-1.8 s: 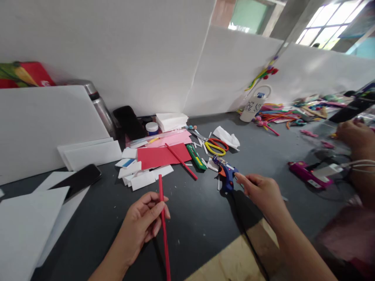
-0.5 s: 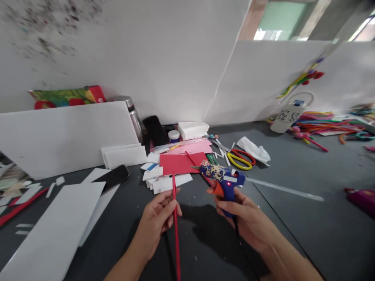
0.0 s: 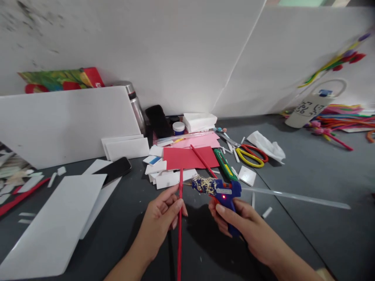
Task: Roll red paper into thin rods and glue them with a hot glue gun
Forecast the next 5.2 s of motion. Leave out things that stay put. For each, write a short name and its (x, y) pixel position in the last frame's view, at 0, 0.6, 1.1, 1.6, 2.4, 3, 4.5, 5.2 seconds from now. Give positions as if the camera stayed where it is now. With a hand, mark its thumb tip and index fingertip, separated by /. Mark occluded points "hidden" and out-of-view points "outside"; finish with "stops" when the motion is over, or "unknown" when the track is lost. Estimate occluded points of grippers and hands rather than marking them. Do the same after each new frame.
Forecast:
rolled red paper rod: (180, 226) (181, 227) (181, 225) (181, 225) (181, 227) (182, 232) (187, 226) (189, 228)
blue hot glue gun: (224, 193) (223, 195) (222, 197) (222, 198) (263, 186) (270, 190) (263, 193) (263, 193)
left hand: (183, 198)/(182, 185) (183, 199)/(180, 183) (183, 199)/(180, 183) (182, 198)/(178, 184) (182, 198)/(179, 186) (183, 202)/(182, 189) (191, 212)/(194, 214) (193, 216)/(196, 218)
right hand: (217, 205)/(211, 212) (214, 206)/(208, 213) (214, 210)/(210, 213) (213, 210)/(216, 223) (245, 189)/(242, 192) (270, 202)/(263, 193) (197, 200)/(189, 201) (196, 204)/(189, 204)

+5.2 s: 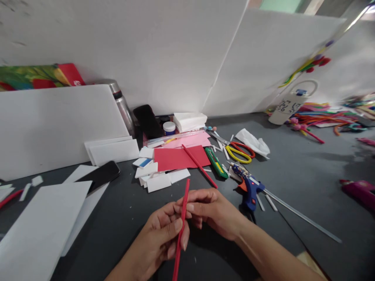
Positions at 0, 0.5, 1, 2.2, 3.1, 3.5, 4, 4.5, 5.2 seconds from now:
rolled red paper rod: (181, 230) (184, 232) (181, 234) (182, 240) (180, 237) (178, 238) stops
left hand: (185, 217)/(188, 219) (187, 228)/(191, 225) (184, 228)/(188, 224) (186, 235)/(193, 222) (188, 222)/(190, 222) (188, 216)/(192, 225) (189, 219)/(193, 232) (190, 220)/(194, 230) (188, 219)/(184, 242)
right hand: (188, 205)/(181, 205) (191, 203)/(182, 205) (189, 205)/(182, 208) (189, 203)/(184, 207) (187, 204)/(186, 207) (187, 208)/(183, 208) (184, 216)/(184, 210) (187, 198)/(184, 209) (178, 209)/(188, 213)

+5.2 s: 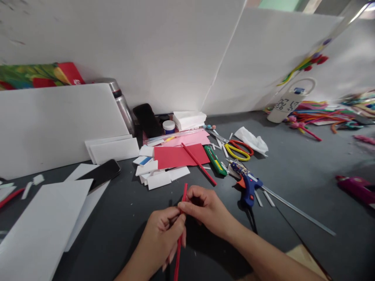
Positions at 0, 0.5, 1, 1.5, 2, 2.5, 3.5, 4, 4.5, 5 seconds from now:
rolled red paper rod: (180, 234) (183, 237) (181, 234) (184, 233) (185, 234) (186, 238) (185, 242) (185, 241) (171, 231) (173, 233)
left hand: (189, 214)/(184, 236) (192, 218)/(195, 216) (188, 213)/(192, 210) (191, 216)/(194, 211) (196, 218)/(193, 230) (196, 220)/(194, 235) (196, 223)/(195, 233) (195, 226)/(201, 229) (174, 204)/(177, 191) (178, 206)/(181, 192)
right hand: (179, 204)/(188, 208) (199, 174)/(198, 184) (197, 177)/(206, 198) (180, 207)/(189, 206) (185, 189)/(192, 204) (188, 186)/(196, 200) (189, 187)/(193, 197) (188, 190)/(193, 195) (200, 186)/(195, 186) (197, 188)/(191, 186)

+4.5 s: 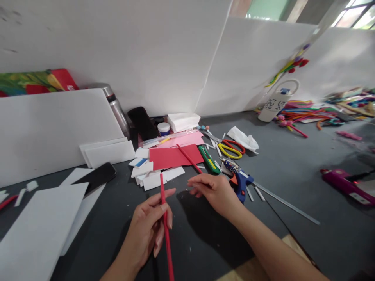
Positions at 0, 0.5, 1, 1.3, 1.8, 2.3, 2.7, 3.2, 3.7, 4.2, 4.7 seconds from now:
rolled red paper rod: (166, 229) (168, 230) (173, 232) (179, 238) (183, 237) (181, 237) (179, 237) (183, 234) (181, 238) (176, 235) (170, 231)
left hand: (168, 203)/(172, 190) (172, 204)/(176, 191) (179, 209)/(186, 203) (187, 215)/(194, 219) (186, 217)/(198, 218) (183, 211)/(189, 229) (182, 209)/(186, 231) (180, 206)/(185, 221) (185, 211)/(183, 234) (178, 205)/(177, 205) (181, 206)/(187, 214)
right hand: (193, 184)/(189, 185) (189, 185)/(185, 184) (185, 189)/(178, 177) (182, 192)/(182, 194) (185, 190)/(184, 196) (183, 195)/(184, 194) (181, 197)/(184, 196) (185, 190)/(188, 191) (181, 195)/(185, 196) (186, 190)/(188, 192) (187, 183)/(181, 190)

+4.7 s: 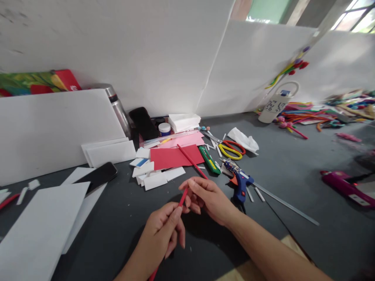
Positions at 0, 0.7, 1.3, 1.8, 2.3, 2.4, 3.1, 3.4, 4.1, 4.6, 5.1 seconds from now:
rolled red paper rod: (171, 230) (173, 233) (185, 203) (157, 182) (146, 178) (147, 177) (150, 178) (151, 178) (152, 178) (121, 176) (135, 175)
left hand: (182, 206)/(188, 214) (182, 208)/(189, 212) (180, 207)/(177, 234) (159, 191)/(162, 203) (150, 191)/(153, 202) (149, 191)/(154, 201) (152, 193)/(156, 202) (152, 193)/(156, 203) (154, 193)/(158, 202) (129, 192)/(136, 195) (140, 192)/(147, 195)
right hand: (188, 183)/(182, 190) (189, 182)/(186, 193) (205, 168)/(204, 175) (195, 192)/(194, 172) (177, 226)/(184, 189) (187, 220)/(192, 188) (194, 229)/(199, 196) (190, 208)/(195, 184) (187, 215)/(191, 184) (139, 246)/(145, 202) (160, 224)/(166, 190)

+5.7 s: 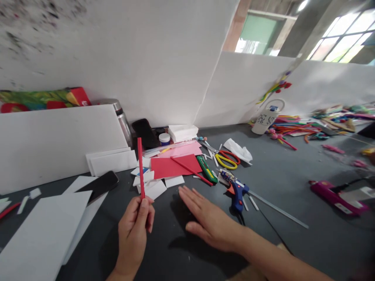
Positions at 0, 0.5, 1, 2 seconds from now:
rolled red paper rod: (142, 185) (142, 186) (146, 185) (189, 158)
left hand: (146, 202)/(152, 205) (145, 202)/(152, 205) (150, 202)/(156, 205) (169, 212)/(173, 217)
right hand: (185, 232)/(179, 196) (179, 247)/(169, 204) (183, 260)/(179, 205) (195, 170)/(198, 174)

